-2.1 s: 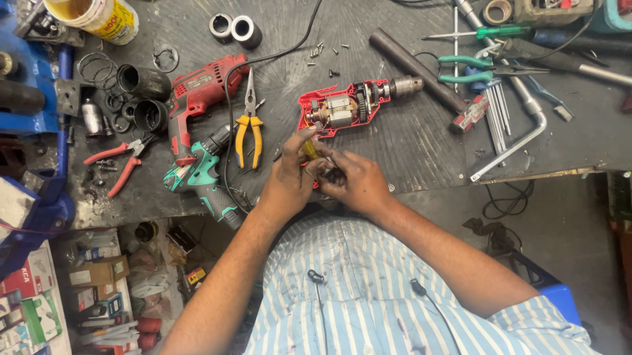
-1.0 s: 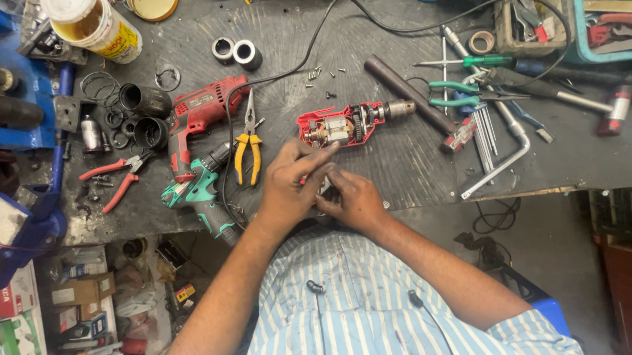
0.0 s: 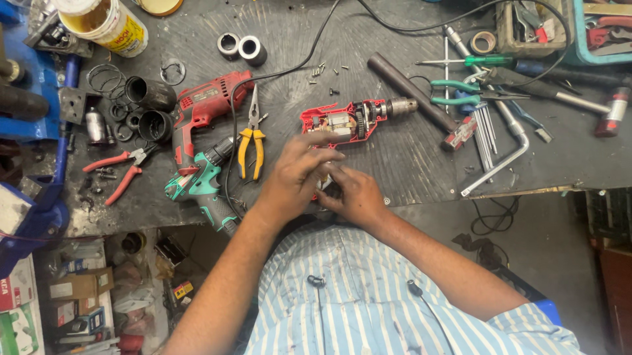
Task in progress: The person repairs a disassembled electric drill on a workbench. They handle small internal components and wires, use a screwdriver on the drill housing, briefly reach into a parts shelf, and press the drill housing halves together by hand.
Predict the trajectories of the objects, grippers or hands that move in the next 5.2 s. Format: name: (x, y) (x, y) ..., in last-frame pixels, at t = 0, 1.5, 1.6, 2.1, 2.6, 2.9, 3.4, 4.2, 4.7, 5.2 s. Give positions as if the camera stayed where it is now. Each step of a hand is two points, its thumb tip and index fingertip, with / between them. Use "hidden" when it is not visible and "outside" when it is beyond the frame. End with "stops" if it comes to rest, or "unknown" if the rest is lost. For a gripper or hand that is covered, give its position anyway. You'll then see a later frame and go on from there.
yellow-handled screwdriver: hidden (298, 153) (263, 146) (186, 147) (118, 148) stops
black trigger switch: (331, 187) (323, 185) (324, 181) (323, 176) (319, 166) (319, 168) (319, 171) (318, 168) stops
left hand: (327, 166)/(335, 152) (288, 141)/(301, 150) (255, 136)/(268, 135) (163, 148)/(161, 130) (304, 174)/(302, 156) (303, 172)/(299, 170) (303, 181)/(300, 171) (315, 191)/(306, 186) (309, 178)/(300, 160) (309, 176)/(302, 163)
right hand: (316, 193)/(323, 171) (317, 194)/(324, 169) (316, 193)/(324, 161) (326, 179)/(323, 159) (326, 165)/(323, 156) (328, 168)/(326, 163) (332, 169)/(332, 171) (329, 165)/(331, 167) (327, 167)/(329, 169) (330, 169)/(330, 173)

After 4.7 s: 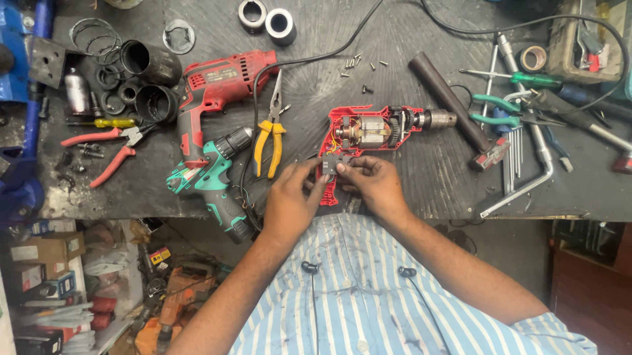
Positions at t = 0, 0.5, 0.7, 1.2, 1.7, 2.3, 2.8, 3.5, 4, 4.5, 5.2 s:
left hand: (326, 180)/(318, 159) (327, 178)/(319, 162) (326, 177)/(320, 164) (321, 187)/(315, 166) (324, 184)/(316, 177) (321, 179)/(313, 163) (317, 195)/(307, 177) (318, 197)/(306, 196) (323, 164)/(307, 156) (325, 166)/(305, 159) (321, 162)/(303, 148)

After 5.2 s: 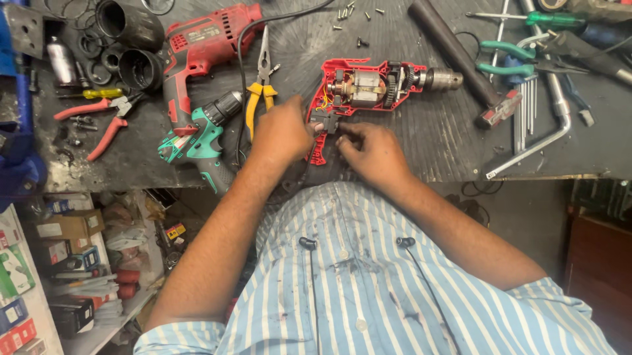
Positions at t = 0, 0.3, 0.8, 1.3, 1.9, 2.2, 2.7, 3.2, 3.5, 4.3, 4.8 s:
black trigger switch: (324, 122) (323, 121) (335, 134) stops
black power cord: (241, 65) (241, 65) (241, 65) (241, 65) (239, 110) (241, 121) (245, 127) (242, 130) (242, 127) (233, 92) (233, 92)
left hand: (319, 128)/(300, 114) (322, 127)/(301, 113) (331, 138)/(307, 138) (323, 141)/(305, 142) (322, 196)/(309, 188) (330, 192)/(320, 190) (332, 181)/(323, 182) (329, 179)/(317, 180) (326, 174)/(316, 177) (326, 133)/(310, 136) (329, 137)/(311, 137)
right hand: (341, 142)/(343, 126) (337, 144)/(337, 128) (357, 152)/(356, 134) (341, 145)/(350, 151) (341, 166)/(344, 154) (337, 172)/(332, 154) (340, 174)/(329, 156) (342, 176)/(330, 157) (342, 177)/(329, 157) (343, 181)/(331, 162) (346, 140)/(348, 140)

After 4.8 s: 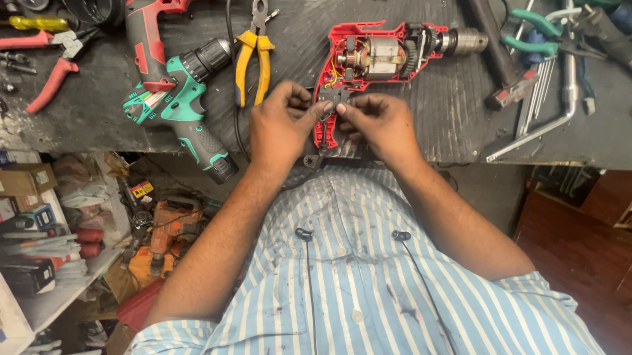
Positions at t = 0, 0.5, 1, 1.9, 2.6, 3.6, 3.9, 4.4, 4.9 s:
small black cord clamp with screw: outside outside outside outside outside (393, 44) (366, 79) (309, 115) (343, 158)
left hand: (328, 105)/(306, 103) (327, 105)/(308, 102) (324, 107)/(311, 100) (326, 102)/(307, 96) (316, 101)/(296, 89) (390, 51)/(388, 35) (358, 88)/(356, 76) (301, 122)/(299, 108) (330, 165)/(325, 154)
right hand: (344, 109)/(345, 108) (339, 111)/(345, 111) (344, 109)/(352, 104) (355, 166)/(355, 148) (420, 109)/(419, 89) (402, 55)/(401, 42) (392, 63)/(391, 40) outside (365, 163)/(361, 152)

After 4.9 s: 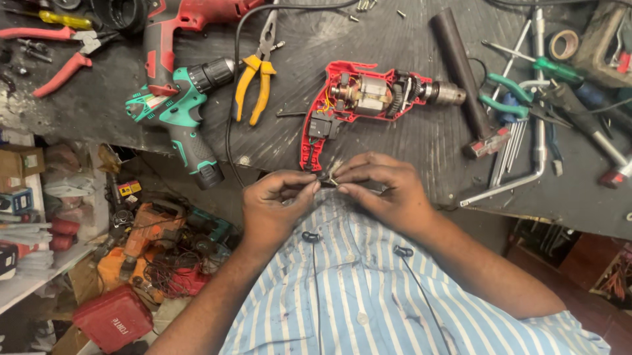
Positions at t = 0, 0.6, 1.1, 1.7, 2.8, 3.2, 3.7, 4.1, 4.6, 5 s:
teal cordless drill: (178, 103) (178, 103) (178, 103) (178, 103) (178, 103) (178, 103) (131, 155) (40, 178) (228, 227) (243, 223)
small black cord clamp with screw: (326, 182) (316, 192) (311, 171) (310, 172) (309, 165) (310, 164) (309, 163) (307, 164) (303, 160) (302, 159)
left hand: (313, 187)/(310, 176) (309, 201)/(307, 189) (303, 173)/(302, 165) (303, 174)/(302, 170) (289, 177)/(295, 163) (218, 154)/(146, 118) (178, 198)/(134, 171) (84, 211)/(67, 120) (204, 248)/(237, 183) (207, 247)/(246, 180)
right hand: (345, 190)/(343, 179) (329, 198)/(327, 187) (318, 177)/(322, 169) (316, 178)/(320, 171) (316, 173)/(319, 163) (315, 168)/(318, 160) (315, 166)/(319, 158) (312, 166)/(316, 159) (305, 165)/(311, 156) (304, 167)/(308, 156)

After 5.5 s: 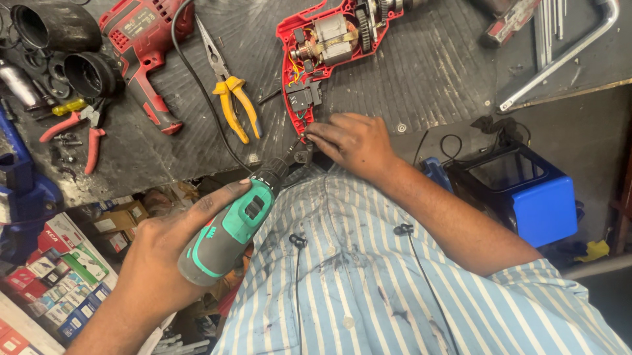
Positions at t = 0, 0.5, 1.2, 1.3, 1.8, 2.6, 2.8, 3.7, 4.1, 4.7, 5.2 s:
teal cordless drill: (231, 229) (246, 238) (266, 215) (264, 213) (245, 218) (260, 215) (277, 226) (245, 201) (166, 216) (175, 157) (159, 156)
left hand: (237, 250)/(240, 182) (242, 253)/(264, 190) (243, 255)/(280, 163) (247, 249)/(281, 162) (252, 243)/(261, 163) (252, 248)/(281, 161) (258, 243)/(294, 168) (268, 231)/(249, 157) (184, 244)/(144, 195) (183, 183)/(162, 142) (155, 181)/(139, 139)
right hand: (312, 141)/(311, 130) (312, 141)/(311, 130) (315, 142)/(311, 132) (315, 142)/(311, 132) (312, 141)/(312, 129) (313, 142)/(312, 130) (314, 143)/(312, 131) (316, 138)/(314, 126) (320, 126)/(318, 112) (279, 90)/(300, 88) (281, 88)/(299, 85)

